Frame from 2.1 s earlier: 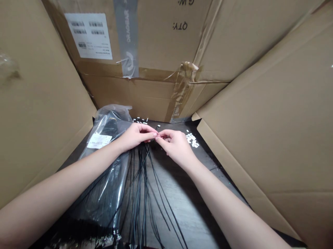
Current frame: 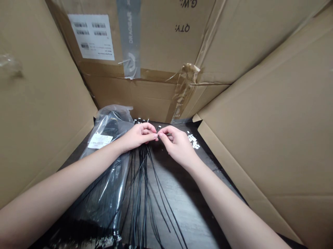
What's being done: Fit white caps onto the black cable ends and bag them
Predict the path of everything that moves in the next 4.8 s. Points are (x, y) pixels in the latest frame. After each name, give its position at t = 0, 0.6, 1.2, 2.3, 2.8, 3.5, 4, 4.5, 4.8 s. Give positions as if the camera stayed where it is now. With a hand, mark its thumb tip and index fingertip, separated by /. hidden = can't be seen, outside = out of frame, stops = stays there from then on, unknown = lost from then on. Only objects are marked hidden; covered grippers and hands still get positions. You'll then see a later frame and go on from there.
right hand: (159, 133)/(158, 138) (158, 135)/(156, 137) (157, 135)/(156, 137) (158, 133)/(155, 132) (156, 134)/(156, 134) (157, 132)/(157, 133) (157, 132)/(158, 135) stops

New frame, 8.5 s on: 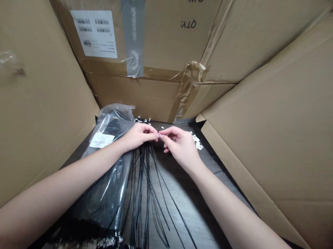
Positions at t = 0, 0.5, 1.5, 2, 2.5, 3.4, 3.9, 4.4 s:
thin black cable: (131, 176) (130, 175) (131, 177) (130, 181) (124, 186) (127, 181) (98, 158) (29, 234)
small white cap: (160, 133) (159, 133) (165, 129) (185, 122) hidden hidden hidden hidden
left hand: (160, 138)/(158, 140) (160, 137)/(158, 138) (159, 134)/(156, 137) (149, 131)/(142, 127) (153, 143)/(137, 146) (143, 127)/(135, 134) (127, 99)/(122, 111) (42, 220)/(44, 224)
right hand: (159, 135)/(158, 136) (159, 133)/(158, 135) (166, 128)/(164, 130) (188, 121)/(183, 123) (179, 124)/(173, 129) (183, 126)/(181, 128) (185, 142)/(183, 140) (170, 136)/(168, 137)

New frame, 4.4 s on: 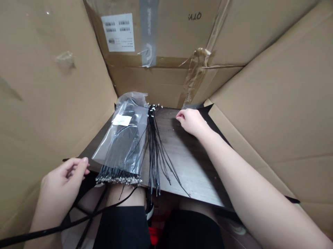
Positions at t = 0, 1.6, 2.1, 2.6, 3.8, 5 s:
thin black cable: (83, 169) (77, 189) hidden hidden (134, 142) (135, 140)
left hand: (90, 162)/(90, 168) (91, 187)/(87, 188) unknown
right hand: (179, 118)/(177, 119) (178, 121)/(175, 120) (178, 119)/(175, 119) (178, 116)/(175, 118) (172, 108)/(172, 108) (172, 108)/(173, 109)

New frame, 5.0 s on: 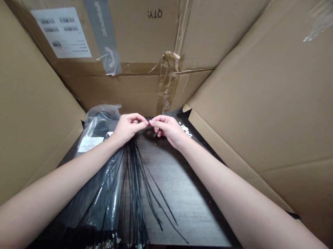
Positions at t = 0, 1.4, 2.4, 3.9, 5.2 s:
right hand: (149, 123)/(151, 124) (147, 125)/(147, 127) (151, 125)/(147, 129) (151, 123)/(148, 128) (151, 121)/(148, 122)

